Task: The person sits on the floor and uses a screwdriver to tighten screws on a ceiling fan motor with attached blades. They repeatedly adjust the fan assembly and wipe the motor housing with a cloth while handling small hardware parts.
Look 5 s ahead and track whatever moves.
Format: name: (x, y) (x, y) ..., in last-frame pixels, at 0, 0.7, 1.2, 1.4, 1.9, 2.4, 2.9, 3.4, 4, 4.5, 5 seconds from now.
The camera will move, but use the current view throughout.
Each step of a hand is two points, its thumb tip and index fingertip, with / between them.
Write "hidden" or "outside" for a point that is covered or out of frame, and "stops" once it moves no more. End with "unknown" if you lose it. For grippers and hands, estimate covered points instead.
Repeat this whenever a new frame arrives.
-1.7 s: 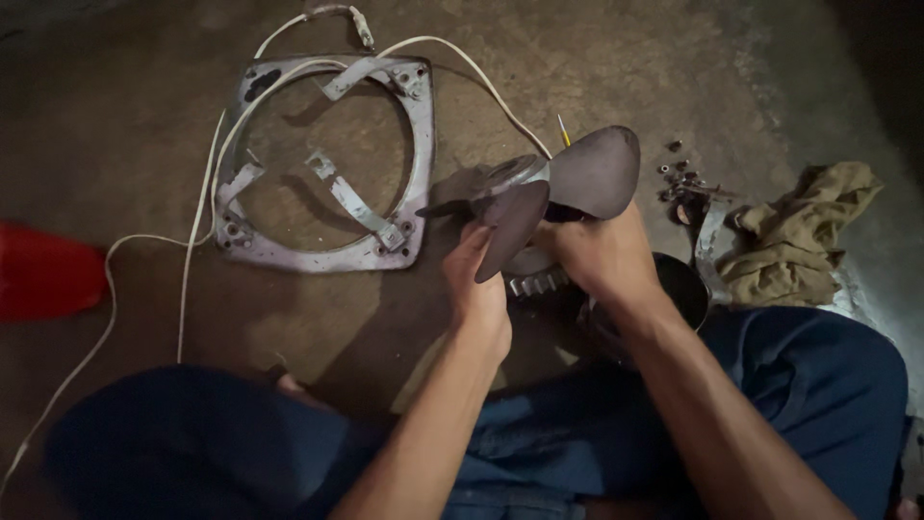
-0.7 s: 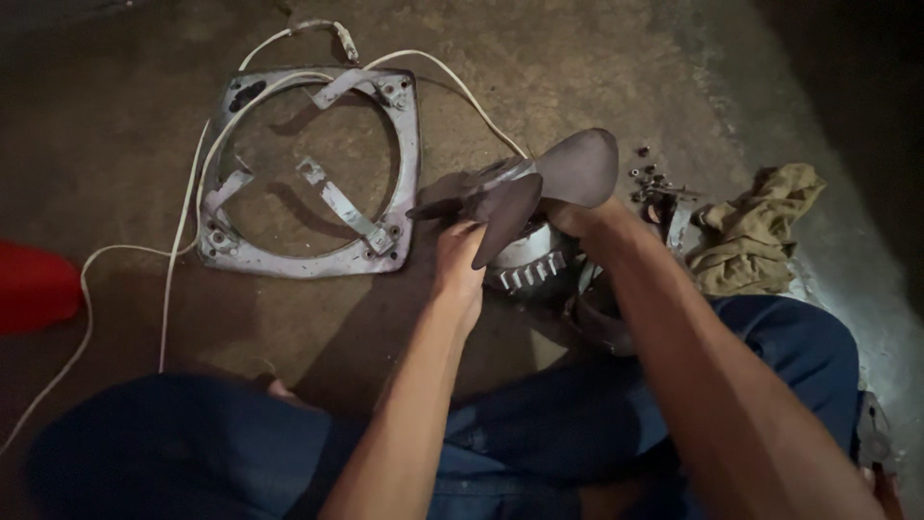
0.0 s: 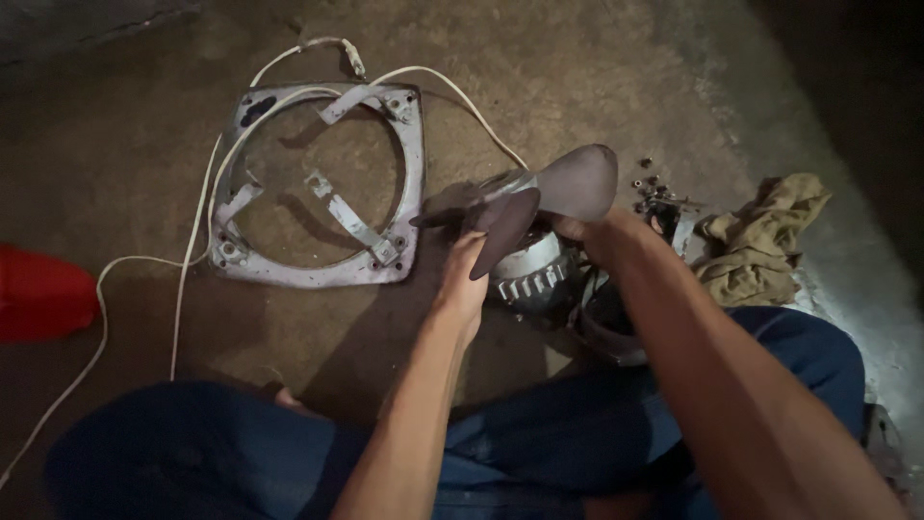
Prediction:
yellow screwdriver: hidden hidden hidden hidden (559, 159) (543, 167) (542, 171) (553, 160) stops
left hand: (486, 237)/(500, 239) (491, 235)/(509, 223) (499, 236)/(501, 218) (499, 239)/(499, 228) (498, 236)/(509, 225) (504, 243)/(511, 230) (498, 252)/(505, 244) (463, 273)/(471, 268) (457, 349)/(461, 333) (510, 443)/(509, 420) (553, 491)/(563, 470)
right hand: (532, 218)/(523, 214) (528, 210)/(521, 212) (531, 218)/(534, 218) (534, 212)/(532, 214) (556, 231)/(552, 217) (551, 232)/(548, 219) (552, 235)/(543, 225) (565, 231)/(554, 213) stops

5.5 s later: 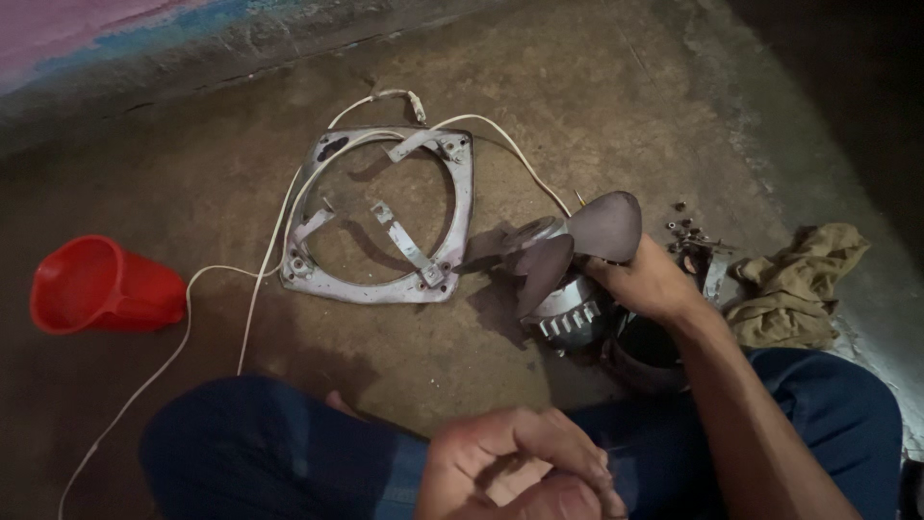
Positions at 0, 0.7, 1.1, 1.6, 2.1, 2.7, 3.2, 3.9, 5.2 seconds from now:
left hand: (577, 479)/(581, 473) (520, 411)/(547, 430) (543, 388)/(538, 393) (593, 259)/(593, 255) (654, 120)/(652, 105) (653, 122)/(653, 105) (444, 284)/(424, 272) (534, 259)/(534, 250) (544, 252)/(538, 242)
right hand: (591, 264)/(583, 255) (589, 267)/(581, 253) (591, 267)/(583, 251) (587, 267)/(583, 254) (591, 262)/(585, 255) (593, 264)/(587, 248) (597, 265)/(582, 250) (586, 256)/(579, 245) (553, 256)/(547, 260)

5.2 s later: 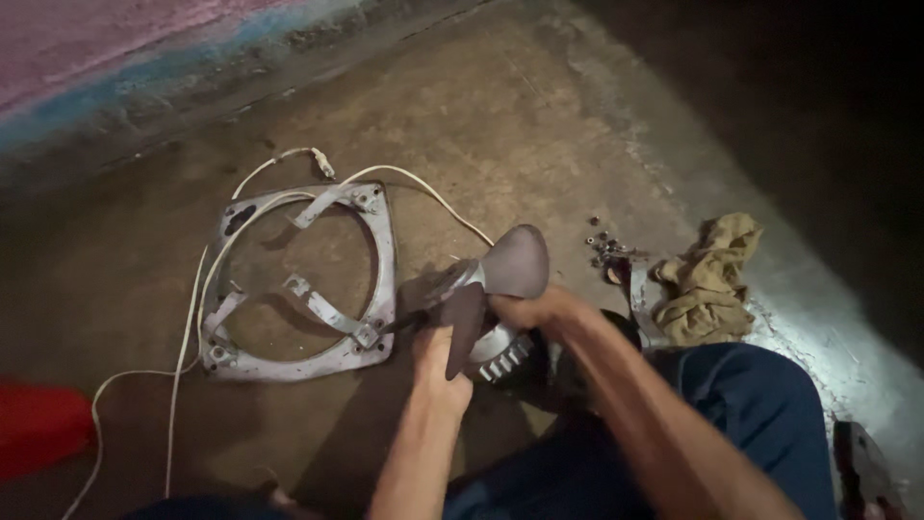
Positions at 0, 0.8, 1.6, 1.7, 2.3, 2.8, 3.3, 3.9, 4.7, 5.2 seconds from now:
fan motor with grey blades: (484, 306) (487, 310) (481, 293) (481, 291) (473, 299) (474, 298) (475, 297) (477, 284) (476, 289) (473, 292)
yellow screwdriver: hidden (470, 256) (472, 249) (472, 248) (474, 241) (464, 239) (469, 239) (483, 223) (483, 232) (484, 234)
left hand: (468, 297)/(463, 286) (466, 310)/(464, 297) (450, 301)/(456, 300) (448, 296)/(457, 298) (447, 297)/(451, 298) (451, 297)/(454, 289) (446, 295)/(455, 282) (452, 289)/(455, 280) (445, 288)/(457, 288) (451, 293)/(465, 290)
right hand: (481, 296)/(476, 300) (488, 300)/(476, 301) (491, 271)/(480, 276) (484, 269)/(473, 276) (476, 292)/(466, 286) (474, 278)/(466, 278) (485, 279)/(479, 275) (489, 268)/(478, 279) (482, 270)/(469, 271) (479, 263)/(467, 265)

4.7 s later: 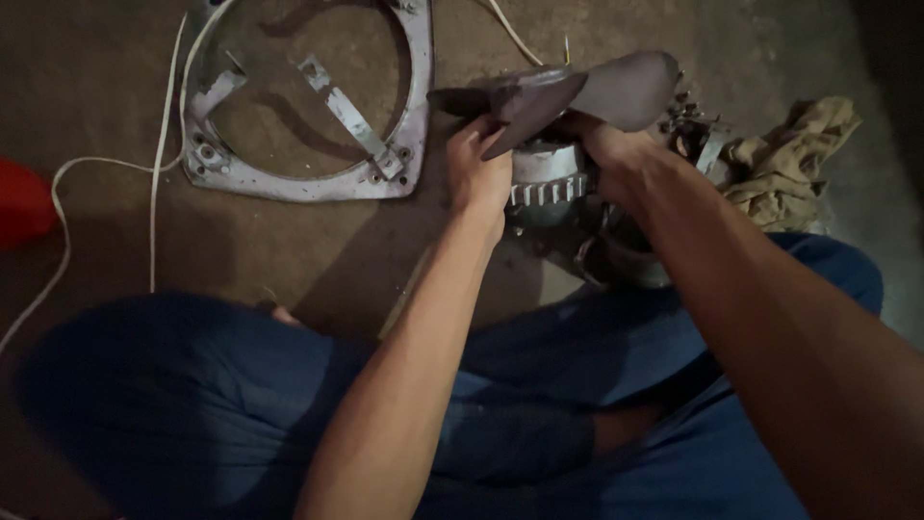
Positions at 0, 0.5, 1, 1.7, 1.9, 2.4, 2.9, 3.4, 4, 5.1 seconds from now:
yellow screwdriver: (567, 61) (570, 63) (573, 65) (610, 52) (581, 60) (582, 59) (565, 69) (569, 72) (563, 72) (588, 53)
left hand: (510, 126)/(521, 130) (513, 136)/(528, 136) (510, 134)/(522, 128) (533, 131)/(531, 136) (541, 119)/(537, 121) (532, 124)/(534, 135) (514, 137)/(521, 140) (528, 123)/(524, 119) (518, 130)/(523, 136) (516, 141)/(529, 135)
right hand: (555, 112)/(536, 114) (559, 99)/(539, 103) (567, 107)/(548, 112) (565, 126)/(554, 120) (555, 139)/(544, 130) (555, 119)/(535, 114) (548, 138)/(537, 126) (543, 135)/(534, 132) (537, 134)/(532, 141) (552, 144)/(545, 132)

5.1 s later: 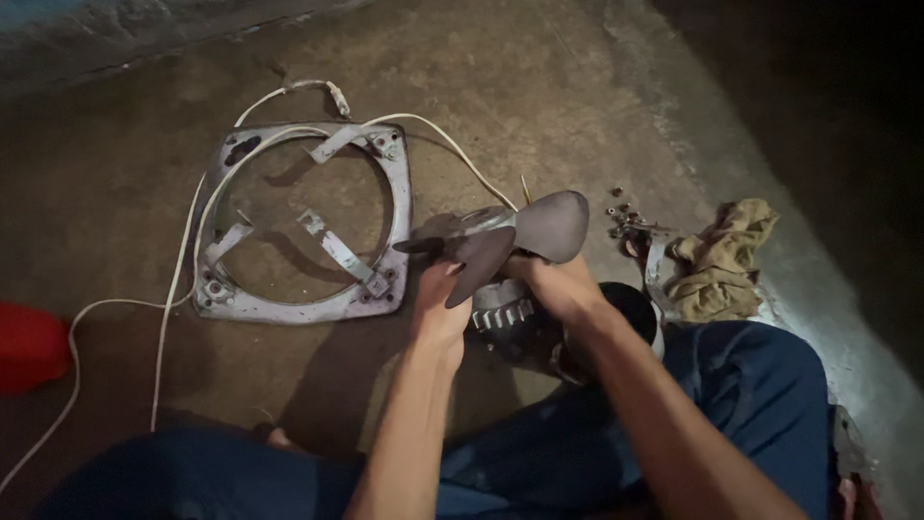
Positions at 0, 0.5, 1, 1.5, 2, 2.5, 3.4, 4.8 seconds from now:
yellow screwdriver: (527, 194) (542, 188) (520, 198) (516, 192) (507, 198) (510, 200) (529, 192) (515, 193)
left hand: (477, 261)/(489, 255) (472, 263)/(478, 266) (467, 259)/(475, 244) (470, 256)/(480, 251) (478, 256)/(485, 247) (476, 261)/(486, 257) (473, 262)/(487, 259) (465, 259)/(471, 248)
right hand: (506, 265)/(501, 254) (510, 250)/(512, 244) (514, 258)/(503, 257) (510, 257)/(509, 251) (519, 251)/(513, 253) (522, 253)/(516, 253) (512, 262)/(509, 255) (495, 252)/(498, 238)

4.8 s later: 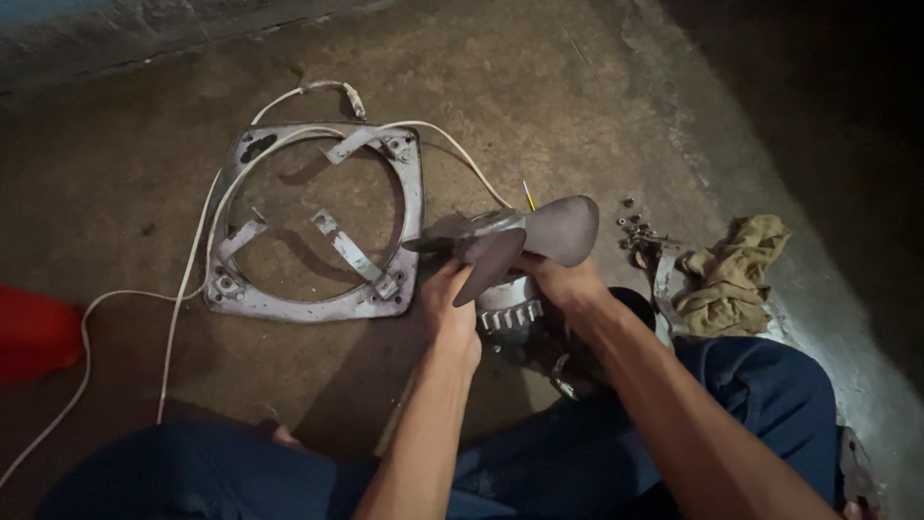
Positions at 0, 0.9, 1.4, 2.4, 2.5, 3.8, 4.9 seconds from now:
yellow screwdriver: (530, 199) (556, 196) (623, 303) (526, 265) (524, 265) (526, 292) (522, 293)
left hand: (477, 264)/(483, 252) (473, 266)/(480, 253) (484, 266)/(494, 260) stops
right hand: (508, 258)/(510, 244) (530, 255)/(523, 248) (625, 328)/(628, 298) (530, 301)/(517, 284) (525, 300)/(519, 287) (532, 296)/(521, 285) (528, 298)/(504, 272)

